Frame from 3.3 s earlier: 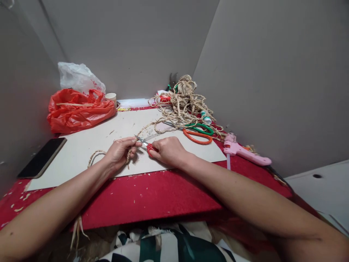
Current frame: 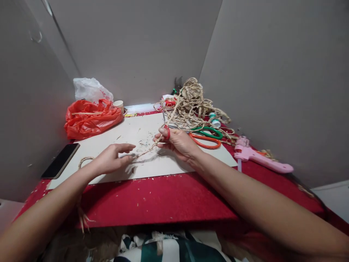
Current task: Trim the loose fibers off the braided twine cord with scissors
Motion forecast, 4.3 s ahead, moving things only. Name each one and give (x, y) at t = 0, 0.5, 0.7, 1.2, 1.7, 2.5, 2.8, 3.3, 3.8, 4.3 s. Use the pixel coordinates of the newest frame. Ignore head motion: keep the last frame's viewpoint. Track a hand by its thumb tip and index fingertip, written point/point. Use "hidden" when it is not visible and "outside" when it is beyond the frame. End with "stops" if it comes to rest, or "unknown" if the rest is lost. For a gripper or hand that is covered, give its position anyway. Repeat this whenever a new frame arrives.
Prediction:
small red-handled scissors: (166, 127) (164, 131) (164, 132) (149, 154) (152, 150) (152, 151) stops
braided twine cord: (148, 150) (149, 147) (143, 143) (143, 139) stops
left hand: (133, 160)/(138, 150) (149, 150)/(149, 150) (142, 147)/(144, 148) (140, 143)/(138, 146) (142, 146)/(142, 143) (143, 148)/(143, 143) (143, 148)/(143, 144) (140, 145)/(142, 143) (142, 147)/(143, 142) (143, 148)/(143, 143)
right hand: (159, 128)/(159, 135) (157, 134)/(158, 142) (158, 137)/(161, 145) (147, 157)/(152, 172) (154, 147)/(157, 165) (153, 149)/(158, 166) (154, 149)/(162, 166) stops

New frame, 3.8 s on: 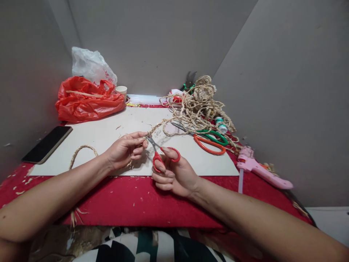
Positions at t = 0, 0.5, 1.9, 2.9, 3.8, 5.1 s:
small red-handled scissors: (159, 151) (159, 151) (160, 150) (167, 141) (177, 131) (163, 146)
braided twine cord: (149, 135) (150, 134) (145, 132) (148, 136) (158, 145) (146, 134)
left hand: (145, 142)/(148, 137) (147, 143)/(148, 138) (144, 135)/(146, 136) (147, 140)/(150, 142) (155, 154)/(153, 152) (147, 142)/(144, 138)
right hand: (161, 148)/(165, 170) (163, 149)/(167, 169) (156, 155)/(167, 170) (158, 146)/(170, 157) (171, 129)/(168, 138) (165, 148)/(160, 167)

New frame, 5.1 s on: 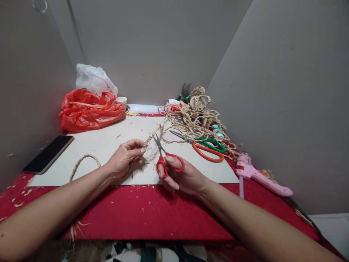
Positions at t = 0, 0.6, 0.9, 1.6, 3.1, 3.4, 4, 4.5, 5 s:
small red-handled scissors: (163, 155) (158, 161) (161, 159) (157, 162) (159, 158) stops
braided twine cord: (147, 143) (148, 152) (145, 151) (148, 145) stops
left hand: (147, 151)/(144, 147) (151, 155)/(148, 159) (146, 153)/(146, 152) (149, 153)/(149, 148) (148, 154)/(147, 149) (149, 156)/(146, 153) stops
right hand: (165, 156)/(161, 176) (160, 160)/(158, 182) (166, 160)/(162, 179) (160, 163)/(158, 183) (160, 160)/(170, 173) (159, 160)/(168, 175) (160, 159)/(169, 175) (162, 158)/(172, 173) (163, 158)/(173, 175)

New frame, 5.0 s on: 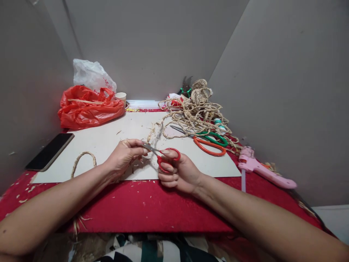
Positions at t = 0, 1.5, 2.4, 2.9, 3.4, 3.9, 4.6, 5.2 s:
small red-handled scissors: (160, 154) (181, 99) (219, 72) (154, 119) (185, 124) (161, 151) (160, 155) (160, 156)
braided twine cord: (148, 141) (156, 139) (126, 131) (144, 142) (149, 139) (145, 143) (147, 144) (147, 145)
left hand: (150, 153)/(147, 149) (154, 146)/(151, 156) (94, 150)/(87, 158) (150, 153)/(145, 148) (147, 147)/(149, 149) (146, 145)/(150, 148) (149, 149)/(149, 154) (149, 150)/(149, 156)
right hand: (163, 152)/(173, 169) (188, 83)/(173, 104) (239, 49)/(207, 76) (150, 115)/(136, 125) (179, 124)/(177, 134) (164, 158)/(171, 160) (163, 161)/(170, 161) (162, 161)/(170, 162)

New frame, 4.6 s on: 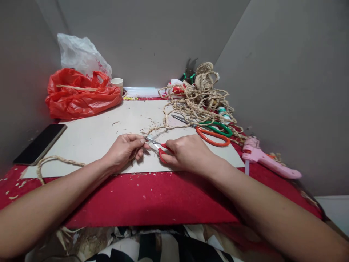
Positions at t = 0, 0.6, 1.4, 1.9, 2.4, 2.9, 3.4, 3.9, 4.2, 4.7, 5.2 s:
small red-handled scissors: (159, 147) (159, 148) (157, 148) (156, 148) (165, 132) (185, 113) (190, 109) (183, 113) (194, 106) (158, 152) (160, 150)
braided twine cord: (146, 135) (146, 136) (147, 137) (147, 137) (141, 132) (157, 137) (164, 146) (166, 148) (152, 133) (140, 130) (141, 131)
left hand: (148, 141)/(149, 146) (148, 141)/(148, 148) (148, 142)/(148, 148) (150, 144)/(147, 147) (138, 137)/(143, 137) (147, 146)/(153, 147) (159, 154)/(166, 159) (163, 158)/(167, 161) (146, 140)/(153, 140) (140, 134)/(147, 129) (140, 134)/(149, 128)
right hand: (163, 153)/(170, 152) (162, 153)/(170, 154) (160, 153)/(167, 154) (159, 154)/(167, 153) (159, 138)/(174, 147) (179, 114)/(179, 126) (187, 109)/(187, 127) (180, 114)/(177, 132) (191, 107)/(174, 120) (157, 159)/(165, 171) (161, 151)/(165, 170)

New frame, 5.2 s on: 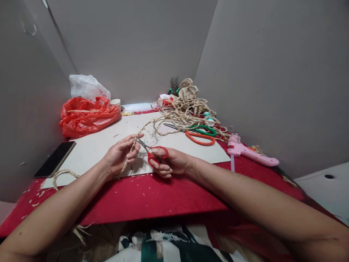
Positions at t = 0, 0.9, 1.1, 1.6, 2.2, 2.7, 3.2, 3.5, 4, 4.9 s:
small red-handled scissors: (151, 151) (152, 148) (151, 148) (151, 147) (154, 141) (167, 123) (168, 125) (170, 124) (171, 123) (174, 121)
braided twine cord: (136, 139) (138, 137) (138, 137) (138, 136) (136, 138) (147, 145) (157, 152) (160, 159) (157, 159) (158, 153)
left hand: (136, 141)/(142, 136) (139, 144)/(144, 136) (139, 144)/(144, 136) (139, 142)/(143, 136) (137, 140)/(140, 142) (143, 149)/(147, 149) (152, 154)/(156, 158) (161, 163)/(159, 171) (155, 157)/(156, 170) (156, 158)/(155, 167)
right hand: (151, 151)/(157, 166) (151, 148)/(159, 162) (152, 146)/(159, 162) (151, 149)/(163, 159) (151, 146)/(163, 156) (166, 120)/(161, 131) (169, 118)/(163, 132) (170, 117)/(162, 135) (171, 120)/(163, 135) (176, 118)/(164, 131)

